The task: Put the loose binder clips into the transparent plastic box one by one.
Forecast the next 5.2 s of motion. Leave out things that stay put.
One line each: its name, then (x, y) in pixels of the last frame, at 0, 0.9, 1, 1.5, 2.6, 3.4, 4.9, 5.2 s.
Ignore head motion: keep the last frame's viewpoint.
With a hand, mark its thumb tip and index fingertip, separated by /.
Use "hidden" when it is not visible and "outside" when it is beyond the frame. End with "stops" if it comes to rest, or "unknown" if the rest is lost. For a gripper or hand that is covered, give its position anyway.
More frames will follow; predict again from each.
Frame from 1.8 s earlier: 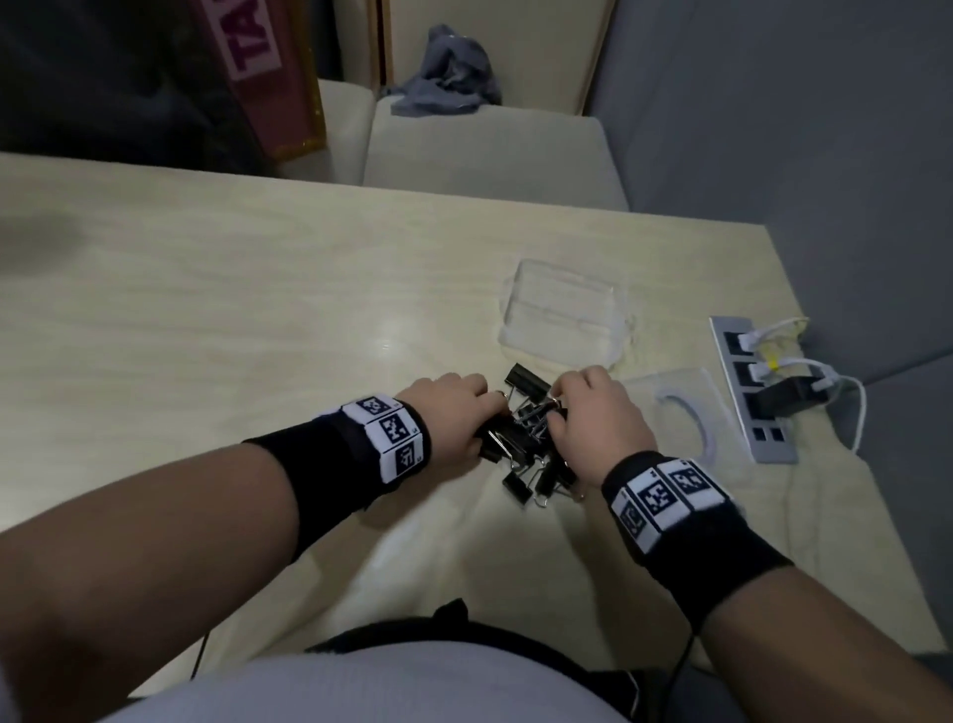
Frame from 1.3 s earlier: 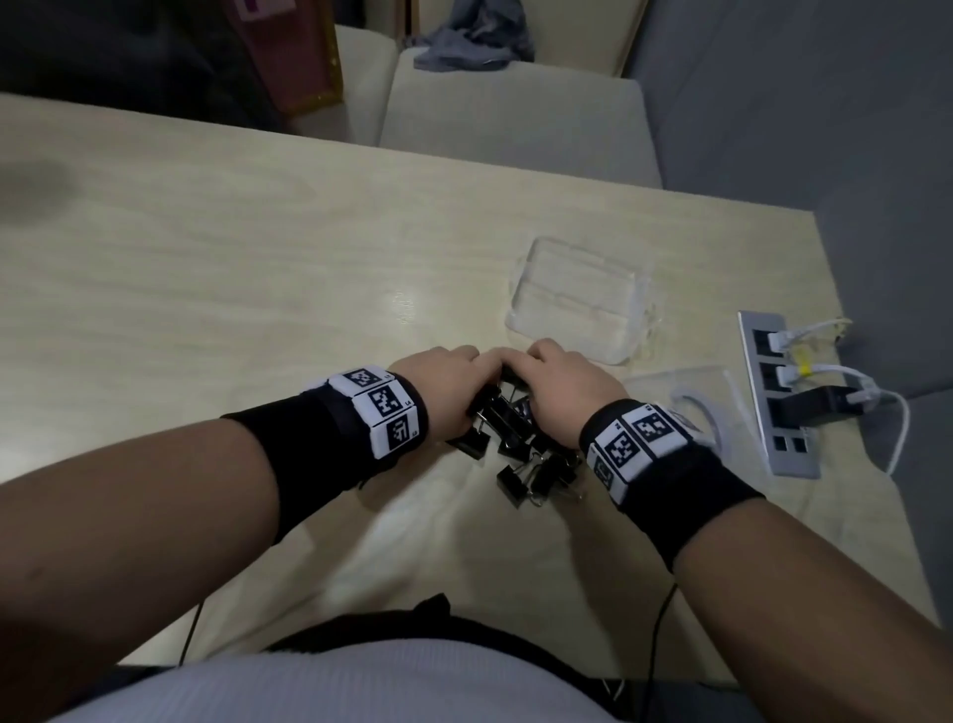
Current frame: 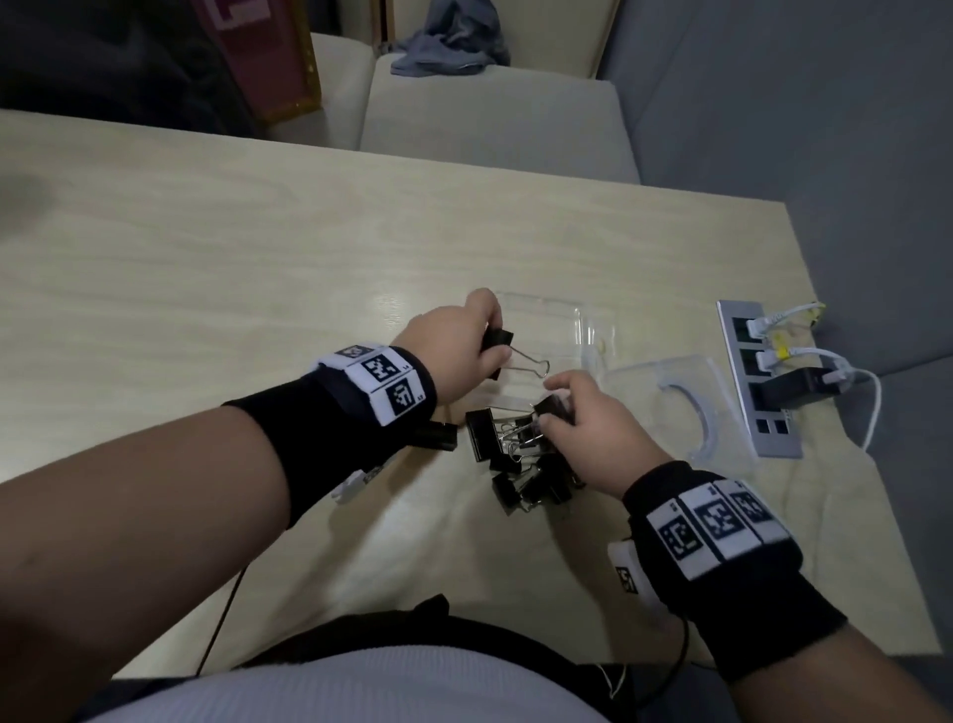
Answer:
large black binder clip: (499, 347) (480, 363) (480, 363) (478, 366) (464, 359) stops
large black binder clip: (552, 408) (532, 366) (535, 360) (563, 361) stops
large black binder clip: (436, 437) (436, 437) (436, 437) (436, 437) (441, 384) (467, 365) (476, 362) (477, 360)
large black binder clip: (481, 435) (481, 435) (481, 435) (481, 435) (495, 414) (587, 337) (544, 367) (543, 373)
left hand: (508, 345)/(492, 323) (472, 369)/(465, 339) (472, 369)/(465, 339) (472, 374)/(464, 345) (450, 398)/(456, 358) (456, 360)/(484, 370) (470, 357)/(476, 353) (472, 360)/(480, 336)
right hand: (543, 411)/(543, 382) (548, 368)/(515, 353) (542, 365)/(520, 351) (553, 364)/(569, 392) (482, 431)/(502, 387) (565, 329)/(591, 323) (544, 345)/(561, 353) (556, 346)/(566, 346)

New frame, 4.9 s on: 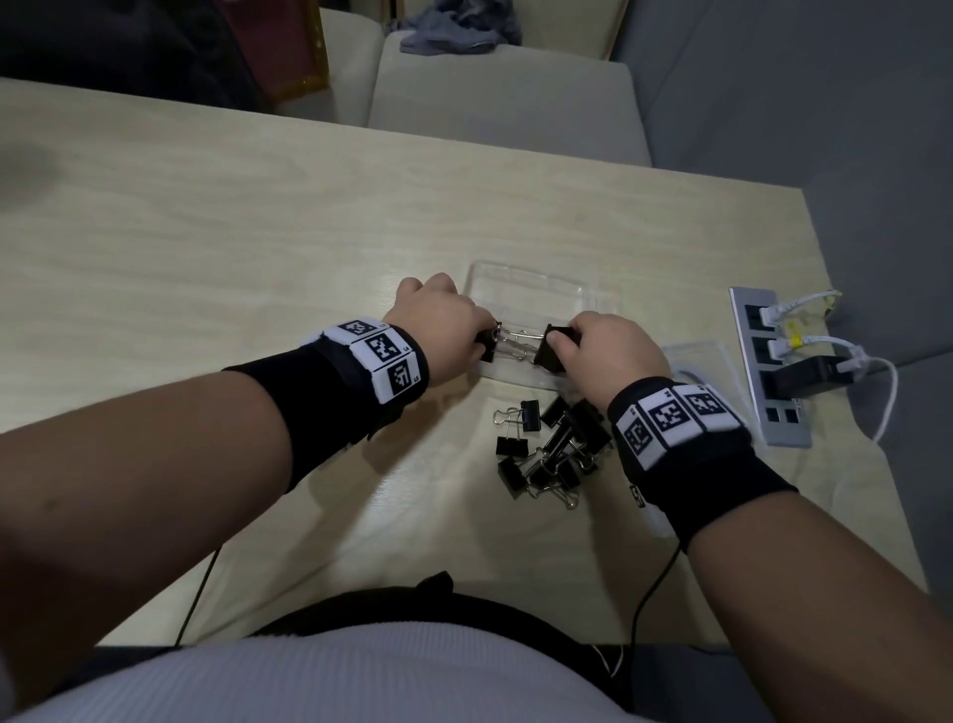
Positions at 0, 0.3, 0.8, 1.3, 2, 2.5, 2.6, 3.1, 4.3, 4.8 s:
large black binder clip: (587, 425) (587, 425) (582, 422) (524, 438) (526, 451) (522, 325) (514, 323) (518, 339) (515, 332) (515, 332)
small black binder clip: (511, 446) (511, 446) (511, 446) (511, 446) (511, 446) (511, 446) (511, 446) (511, 446) (457, 434) (438, 423)
left hand: (480, 338)/(485, 335) (482, 341)/(490, 317) (484, 404)/(485, 393) (510, 408)/(521, 392) (503, 454)/(541, 428) (527, 363)/(535, 304) (518, 358)/(525, 303) (493, 362)/(511, 329) (446, 439)/(466, 416) (431, 429)/(443, 407)
right hand: (555, 328)/(571, 336) (567, 329)/(576, 329) (593, 443)/(597, 406) (590, 414)/(581, 413) (626, 415)/(617, 409) (616, 429)/(612, 431) (619, 421)/(613, 424) (543, 382)/(537, 348) (555, 430)/(562, 419) (543, 464)/(545, 446)

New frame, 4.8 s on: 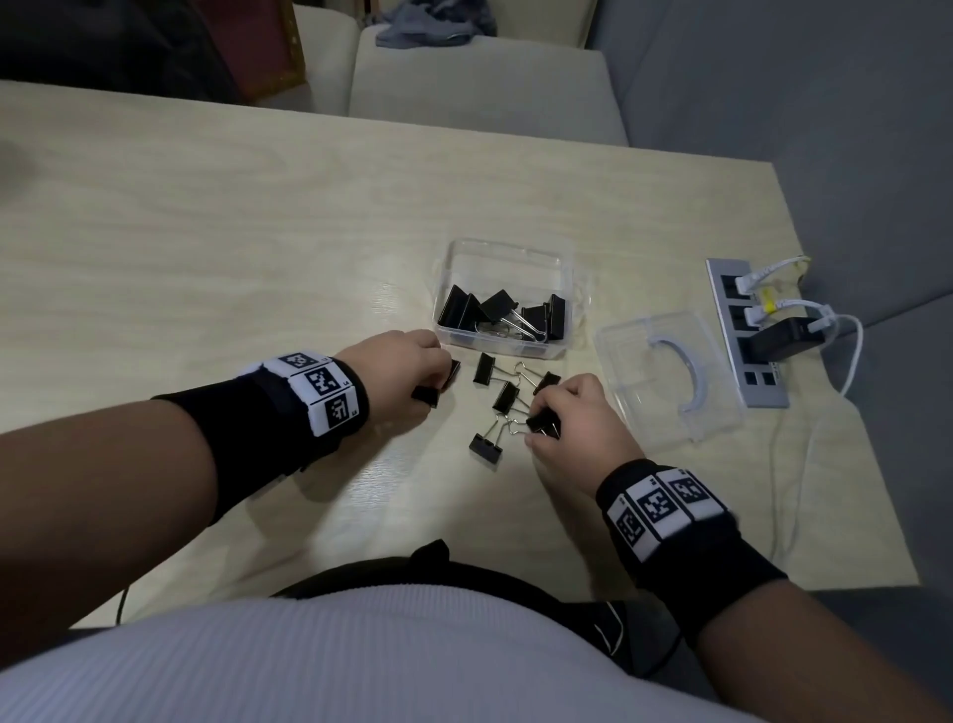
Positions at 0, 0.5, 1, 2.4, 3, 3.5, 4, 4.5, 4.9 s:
small black binder clip: (426, 394) (475, 279) (521, 251) stops
small black binder clip: (545, 423) (552, 410) (568, 387) (552, 256) stops
small black binder clip: (450, 374) (450, 374) (450, 374) (492, 254) (506, 247) stops
small black binder clip: (485, 449) (485, 449) (485, 449) (485, 449) (486, 455) (486, 249) (484, 331) stops
small black binder clip: hidden hidden hidden (557, 400) (568, 392) (573, 267) hidden hidden hidden
small black binder clip: (546, 385) (546, 385) (546, 385) (546, 385) (546, 385) (546, 385) (518, 383) (532, 403) (539, 410)
left hand: (421, 405)/(432, 384) (486, 297)/(473, 271) (442, 291)/(444, 279) (484, 264)/(482, 220) (484, 460)/(504, 446) (499, 267)/(510, 239) (470, 365)/(467, 354) (463, 386)/(466, 366) (465, 378)/(462, 366)
right hand: (531, 434)/(533, 417) (540, 419)/(541, 405) (548, 397)/(544, 386) (557, 400)/(575, 380) (556, 399)/(567, 379) (556, 272)/(575, 248) (518, 398)/(505, 375) (527, 413)/(524, 393) (534, 421)/(526, 404)

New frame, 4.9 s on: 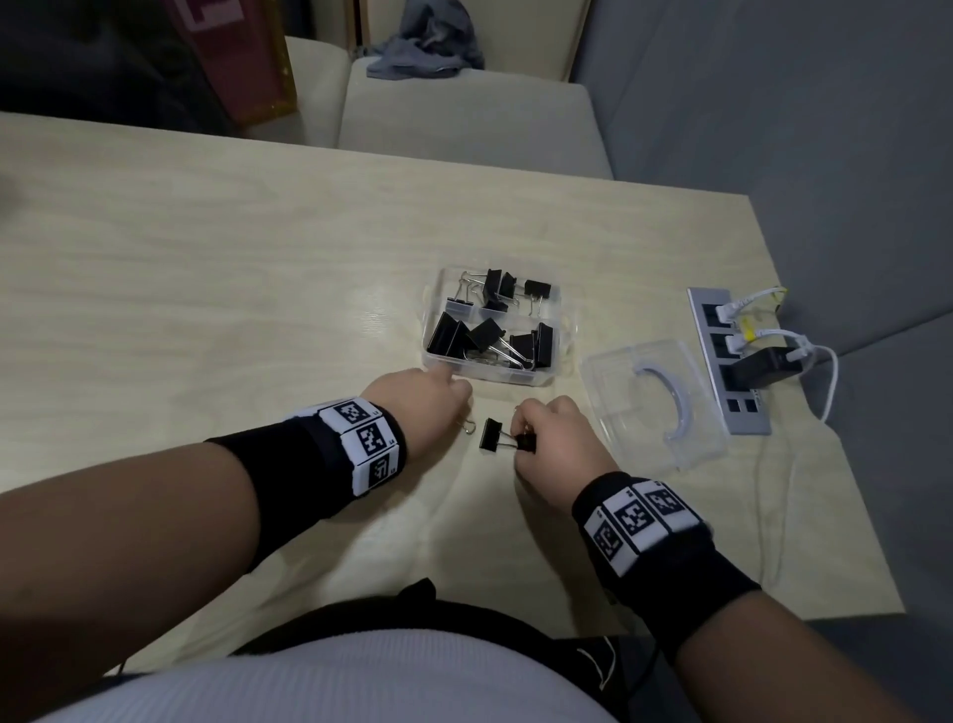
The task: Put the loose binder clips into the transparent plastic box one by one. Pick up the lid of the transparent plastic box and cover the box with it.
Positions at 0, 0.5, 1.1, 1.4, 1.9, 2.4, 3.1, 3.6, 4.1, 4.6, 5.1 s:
transparent plastic box: (494, 323) (494, 323) (495, 338) (500, 364) (506, 382) stops
transparent lid with handle: (654, 405) (654, 405) (654, 405) (654, 405) (657, 402) (656, 405) (639, 395) (717, 288) (514, 381) (510, 360) (510, 373)
small black binder clip: (460, 413) (461, 267) (462, 334) (462, 334) (462, 334) (462, 334) (462, 334) (462, 334) hidden hidden hidden
small black binder clip: (526, 441) (535, 295) (539, 367) (539, 367) (539, 367) (539, 367) (539, 367) (539, 367) hidden hidden hidden
small black binder clip: (491, 434) (491, 434) (491, 440) (509, 337) (477, 322) (477, 322) (477, 322) (477, 322) hidden hidden hidden
left hand: (453, 409)/(450, 396) (483, 283)/(464, 238) (453, 372)/(427, 299) (460, 405)/(436, 329) (467, 422)/(445, 336) (465, 423)/(443, 338) (461, 423)/(440, 337) (455, 380)/(444, 331) (467, 319)/(457, 290) (453, 323)/(439, 314) (440, 342)/(439, 324)
right hand: (521, 451)/(513, 435) (535, 311)/(550, 273) (488, 445)/(484, 434) (501, 352)/(506, 323) (603, 386)/(648, 390) (623, 425)/(650, 430) (617, 423)/(688, 410) (786, 321)/(810, 286) (595, 350)/(589, 317) (571, 369)/(572, 374) (586, 382)/(585, 360)

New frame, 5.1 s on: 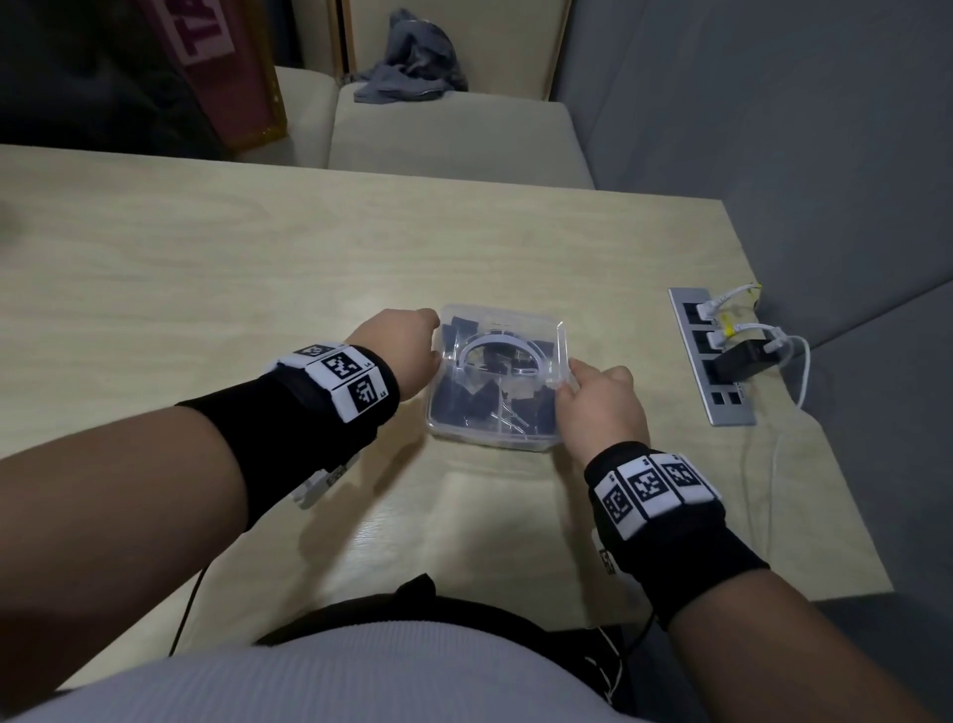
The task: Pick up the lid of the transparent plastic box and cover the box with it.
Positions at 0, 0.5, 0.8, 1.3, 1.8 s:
left hand: (432, 346)/(430, 329) (440, 341)/(431, 330) (428, 351)/(419, 341) (418, 358)/(408, 370) (428, 348)/(407, 362)

